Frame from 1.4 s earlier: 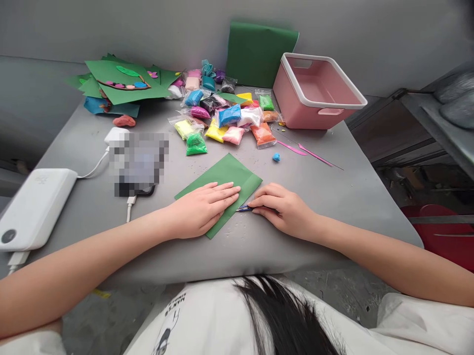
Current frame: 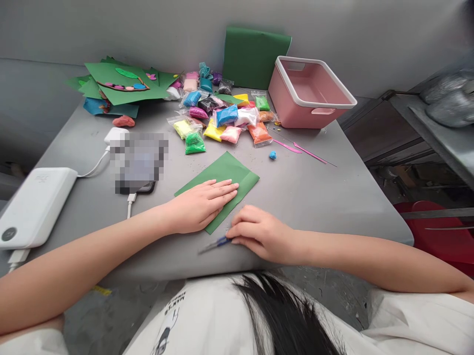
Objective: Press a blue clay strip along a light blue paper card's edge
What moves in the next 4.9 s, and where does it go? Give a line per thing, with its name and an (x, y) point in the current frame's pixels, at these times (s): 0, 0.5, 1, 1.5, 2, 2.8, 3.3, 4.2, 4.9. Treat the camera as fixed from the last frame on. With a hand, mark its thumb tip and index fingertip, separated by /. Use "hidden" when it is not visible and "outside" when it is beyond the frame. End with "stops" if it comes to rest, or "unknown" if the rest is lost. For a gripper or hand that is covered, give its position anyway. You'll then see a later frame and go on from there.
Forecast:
small green paper card: (220, 187) (223, 188) (215, 192) (218, 194) (226, 206) (235, 209) (237, 218) stops
dark blue craft knife: (225, 240) (310, 166) (301, 162) (301, 162) (303, 161) (278, 167) (249, 187) stops
green paper strip: (235, 204) (235, 204) (225, 217) (239, 86) (235, 100) stops
left hand: (222, 207)/(239, 196) (212, 189)/(227, 185) (211, 193)/(226, 187) (216, 202)/(226, 188) (223, 207)/(224, 189) (229, 204)/(219, 174) (230, 214)/(228, 195) (231, 218)/(228, 196) (232, 218)/(228, 195)
right hand: (234, 239)/(227, 243) (307, 165)/(303, 163) (254, 208)/(237, 212) (249, 96)/(248, 93) (292, 161)/(294, 159) (269, 174)/(256, 168) (251, 197)/(238, 189) (252, 199)/(237, 190) (259, 198)/(241, 191)

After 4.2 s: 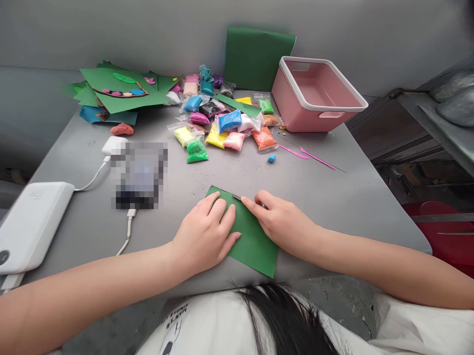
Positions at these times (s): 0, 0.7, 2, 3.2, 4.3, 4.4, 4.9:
dark blue craft knife: (256, 203) (258, 204) (270, 207) (285, 213) (300, 219) (303, 219) (321, 194)
left hand: (238, 233)/(234, 208) (238, 233)/(233, 207) (239, 231)/(241, 208) (239, 230)/(248, 212) (239, 230)/(248, 212) (239, 230)/(248, 212) (222, 228)/(241, 218)
right hand: (259, 211)/(242, 201) (267, 210)/(247, 201) (283, 212)/(260, 204) (298, 217)/(273, 209) (305, 223)/(283, 214) (307, 224)/(285, 215) (310, 190)/(297, 185)

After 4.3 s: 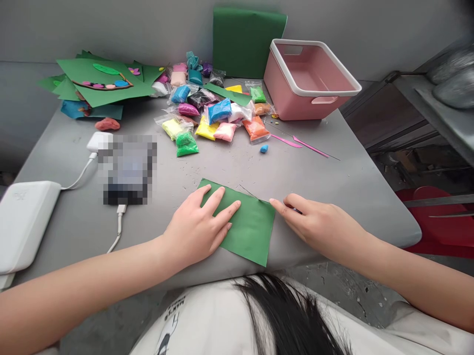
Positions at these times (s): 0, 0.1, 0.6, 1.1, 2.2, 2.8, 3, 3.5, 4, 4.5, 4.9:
small green paper card: (236, 223) (236, 223) (232, 223) (230, 222) (227, 223) (227, 223) (227, 223) (227, 223) (227, 225) (213, 196) (229, 197)
dark blue craft knife: (287, 207) (289, 207) (305, 181) (315, 161) stops
thin green paper sliver: (250, 192) (250, 192) (250, 192) (248, 188) (232, 187) (230, 181) (232, 172) hidden hidden hidden hidden
small blue clay lump: (264, 149) (264, 149) (264, 149) (264, 149) (264, 149) (264, 149) (264, 149) (264, 149) (264, 149) (265, 145) (271, 129)
left hand: (230, 221)/(239, 203) (230, 221)/(239, 203) (213, 220)/(233, 209) (235, 240)/(234, 211) unknown
right hand: (296, 212)/(274, 204) (298, 212)/(277, 205) (301, 178)/(288, 175) (253, 187)/(255, 193) (238, 189)/(237, 193) (239, 182)/(238, 185) (242, 176)/(241, 177) (254, 91)/(238, 94) (242, 125)/(242, 132) (263, 150)/(262, 147) (269, 132)/(263, 132)

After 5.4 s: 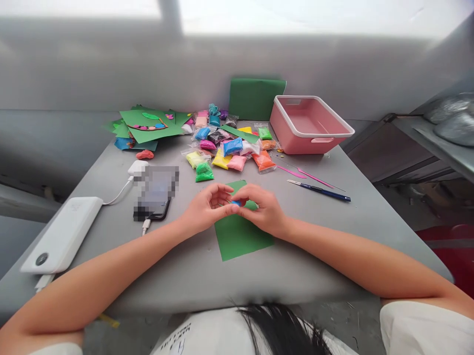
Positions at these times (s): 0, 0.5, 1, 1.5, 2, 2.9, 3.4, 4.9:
small blue clay lump: (236, 203) (237, 200) (234, 196) (230, 210) (240, 208) (244, 221) (250, 197) (249, 206)
left hand: (241, 208)/(233, 194) (238, 204)/(233, 201) (237, 203)/(232, 178) (241, 218)/(230, 181) (240, 208)/(238, 183) (247, 225)/(237, 213) (230, 212)/(225, 199) (215, 206)/(219, 203)
right hand: (232, 206)/(231, 204) (239, 202)/(236, 203) (240, 196)/(240, 192) (238, 213)/(221, 207) (241, 208)/(228, 205) (237, 222)/(238, 221) (257, 194)/(248, 190) (248, 205)/(245, 205)

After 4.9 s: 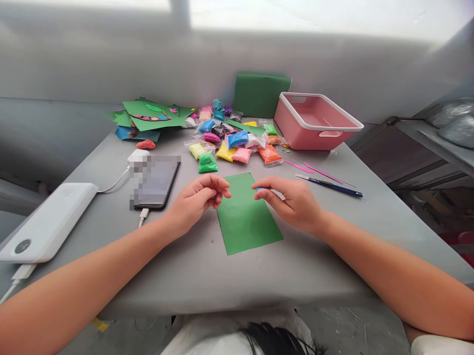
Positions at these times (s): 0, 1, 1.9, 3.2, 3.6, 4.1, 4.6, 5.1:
small green paper card: (247, 212) (247, 212) (247, 212) (222, 148) (232, 172) (243, 208) stops
small blue clay lump: (258, 190) (254, 194) (268, 191) (285, 170) stops
folded stack of green and blue paper: (260, 95) (260, 95) (260, 95) (260, 95) (257, 97) outside (261, 135) (244, 174)
left hand: (221, 192)/(225, 189) (229, 186)/(235, 197) (243, 207)/(253, 198) (209, 162)/(219, 160) (221, 170)/(225, 172) (220, 164)/(212, 145) (199, 146)/(198, 145) (194, 165)/(196, 165)
right hand: (257, 192)/(252, 193) (257, 198)/(247, 194) (274, 190)/(254, 186) (277, 95)/(274, 92) (249, 87)/(250, 76) outside (336, 131)/(312, 122) (286, 182)/(271, 180)

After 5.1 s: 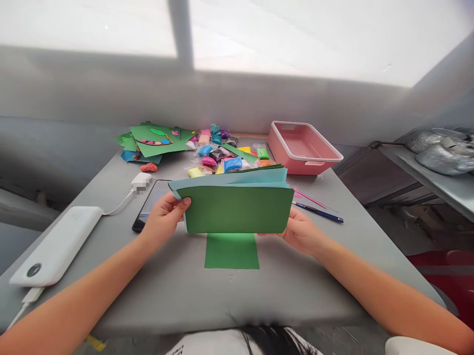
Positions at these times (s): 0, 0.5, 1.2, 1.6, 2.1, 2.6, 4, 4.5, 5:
folded stack of green and blue paper: (237, 202) (243, 239) (234, 231) (233, 232) (232, 233) (233, 233) (193, 199) (175, 177) (206, 205)
light blue paper sheet: hidden (244, 252) (235, 230) (236, 231) (238, 231) (239, 230) (314, 211) (320, 231) (320, 231)
left hand: (193, 199)/(195, 194) (202, 207)/(202, 204) (196, 197)/(200, 198) (195, 197)/(200, 198) (200, 203)/(199, 193) (200, 203)/(203, 189) (161, 176)/(161, 172) (122, 160)/(126, 154) (162, 175)/(169, 172)
right hand: (271, 217)/(260, 211) (267, 211)/(265, 215) (268, 206)/(275, 215) (270, 207)/(279, 215) (272, 205)/(272, 211) (275, 203)/(275, 212) (342, 185)/(353, 192) (325, 194)/(330, 187) (236, 216)/(232, 209)

